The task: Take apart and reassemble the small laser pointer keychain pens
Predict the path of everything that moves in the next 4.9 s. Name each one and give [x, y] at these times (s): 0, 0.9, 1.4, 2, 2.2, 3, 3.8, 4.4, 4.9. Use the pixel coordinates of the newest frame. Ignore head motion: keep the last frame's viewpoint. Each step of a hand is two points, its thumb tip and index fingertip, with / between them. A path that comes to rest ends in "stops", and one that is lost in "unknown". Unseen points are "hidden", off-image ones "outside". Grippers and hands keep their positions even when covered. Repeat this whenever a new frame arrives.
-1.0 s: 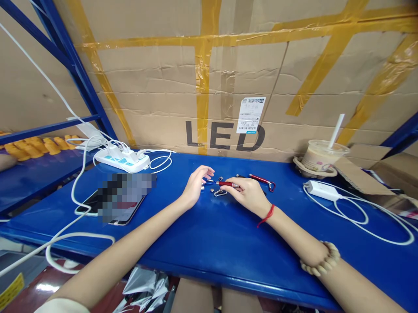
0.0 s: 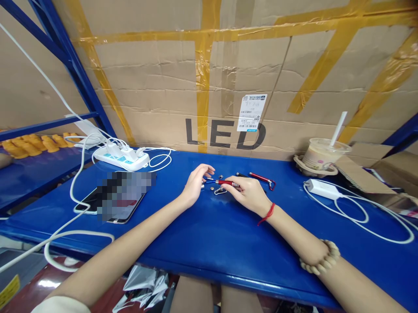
red laser pointer pen: [226, 183] [228, 190] [233, 184] [236, 180] [234, 181] [228, 180] [240, 171] [235, 184] [235, 190]
left hand: [207, 167]/[214, 172] [206, 167]/[213, 172] [206, 166]/[213, 171] [206, 166]/[213, 170] [207, 167]/[212, 170] [207, 167]/[212, 171] [204, 169]/[208, 169] [197, 162]/[205, 166] [198, 162]/[206, 167]
right hand: [223, 185]/[223, 185] [218, 197]/[232, 196] [221, 192]/[232, 192] [224, 185]/[236, 190] [224, 184]/[233, 189] [223, 185]/[228, 186] [241, 166]/[240, 173] [227, 183]/[237, 185] [226, 188]/[239, 192]

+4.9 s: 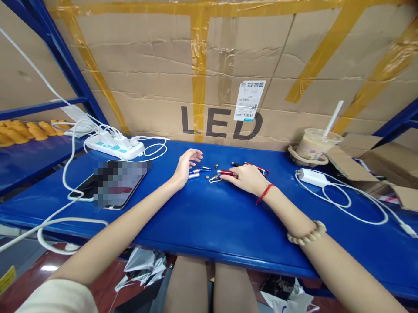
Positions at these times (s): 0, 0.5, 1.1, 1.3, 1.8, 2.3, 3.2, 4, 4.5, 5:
red laser pointer pen: [227, 173] [227, 171] [233, 162] [245, 159] [240, 162] [197, 148] [197, 148] [196, 147] [213, 158] [225, 163]
blue laser pointer pen body: [202, 170] [202, 170] [202, 170] [202, 170] [202, 170] [200, 169] [187, 140] [182, 139] [185, 144] [191, 148]
left hand: [193, 150]/[201, 155] [194, 150]/[202, 155] [195, 162]/[200, 160] [190, 164]/[191, 162] [194, 162]/[189, 166] [196, 174]/[190, 172] [184, 142]/[187, 139] [181, 142]/[183, 138] [185, 145]/[188, 141] [192, 149]/[195, 145]
right hand: [221, 176]/[233, 180] [221, 175]/[232, 180] [239, 158]/[242, 164] [252, 155]/[251, 158] [249, 159]/[249, 161] [243, 161]/[245, 164] [262, 143]/[258, 145] [200, 149]/[203, 145] [226, 160]/[223, 156] [240, 163]/[238, 160]

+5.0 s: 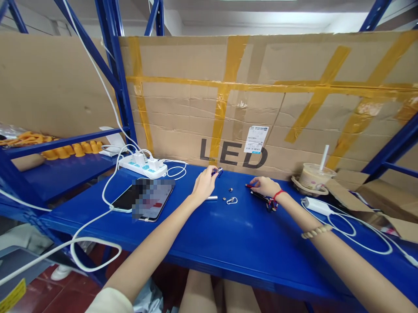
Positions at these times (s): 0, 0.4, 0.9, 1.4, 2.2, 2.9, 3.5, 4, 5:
blue laser pointer pen body: [216, 172] [231, 189] [238, 194] [246, 192] [245, 194] [243, 190] [232, 187] [232, 188] [228, 183]
pen end cap with blue carabiner: hidden hidden hidden hidden hidden [252, 193] [252, 194] [246, 194] [243, 189]
left hand: [216, 173]/[218, 170] [236, 190]/[238, 186] [240, 196]/[239, 187] [226, 178]/[228, 180] [234, 261]/[228, 247] [237, 192]/[244, 191] [240, 184]/[237, 192] [247, 189]/[239, 192] [244, 185]/[234, 185]
right hand: [253, 189]/[251, 186] [237, 185]/[228, 187] [238, 192]/[234, 195] [241, 192]/[237, 191] [239, 194]/[236, 194] [241, 192]/[236, 190] [249, 188]/[240, 176] [245, 187]/[240, 176] [241, 192]/[236, 183]

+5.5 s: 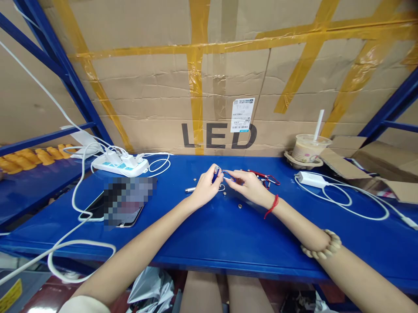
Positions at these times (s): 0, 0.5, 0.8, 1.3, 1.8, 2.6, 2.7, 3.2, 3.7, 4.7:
blue laser pointer pen body: [215, 176] [216, 176] [212, 172] [208, 170] [214, 176] [219, 177] [219, 177] [222, 178] hidden hidden
pen end cap with blue carabiner: [228, 177] [228, 172] [225, 173] [233, 184] [234, 188] stops
small silver button battery: hidden hidden hidden [225, 193] [225, 193] [223, 191] [223, 190] [226, 178] [222, 180] hidden
small silver button battery: [240, 206] [240, 206] [240, 206] [240, 206] [240, 206] [240, 206] [240, 206] [240, 206] [240, 206] [229, 189]
left hand: [224, 174]/[220, 178] [228, 174]/[220, 176] [232, 180]/[218, 176] [227, 177]/[212, 171] [231, 189]/[218, 179] [204, 152]/[208, 163] [205, 152]/[208, 163] [228, 180]/[229, 180] [229, 184]/[231, 180] [225, 178]/[226, 178]
right hand: [226, 181]/[220, 173] [229, 177]/[223, 173] [230, 176]/[220, 171] [237, 181]/[234, 184] [231, 184]/[229, 183] [224, 192]/[225, 191] [225, 191]/[226, 191] [231, 178]/[229, 178] [227, 183]/[224, 182] [231, 189]/[226, 188]

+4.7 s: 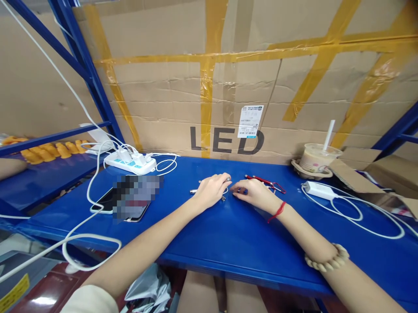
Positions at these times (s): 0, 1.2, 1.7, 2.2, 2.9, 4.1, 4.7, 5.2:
small silver button battery: [233, 193] [231, 176] hidden hidden hidden hidden hidden hidden
small silver button battery: [223, 199] [223, 199] [223, 198] [223, 198] [226, 198] [239, 184] [234, 180] [236, 188]
left hand: [231, 181]/[232, 182] [230, 180]/[230, 182] [224, 174]/[224, 178] [226, 175]/[226, 178] [227, 175]/[230, 177] [234, 185]/[241, 185] [232, 181]/[238, 182] [234, 189]/[234, 194]
right hand: [236, 193]/[230, 192] [236, 178]/[230, 172] [225, 198]/[223, 198] [226, 199]/[222, 199] [230, 201]/[224, 199] [237, 186]/[239, 187] [236, 183]/[236, 181] [236, 190]/[240, 192]

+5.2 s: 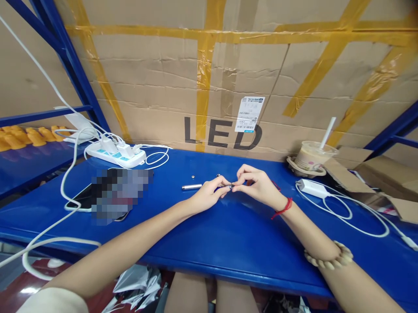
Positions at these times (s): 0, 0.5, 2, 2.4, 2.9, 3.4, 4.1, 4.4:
blue laser pointer pen body: [227, 186] [226, 183] [227, 181] [227, 187] [225, 185] [226, 182] [221, 174] [226, 180]
left hand: [229, 187]/[229, 192] [227, 186]/[228, 188] [228, 182]/[233, 188] [229, 188]/[231, 191] [229, 188]/[228, 188] [228, 185]/[235, 180] [224, 176]/[227, 178] [229, 181]/[231, 185]
right hand: [231, 188]/[235, 190] [229, 185]/[236, 191] [234, 183]/[232, 183] [232, 186]/[236, 192] [230, 184]/[237, 190] [229, 182]/[235, 188] [234, 183]/[232, 177] [233, 182]/[230, 181]

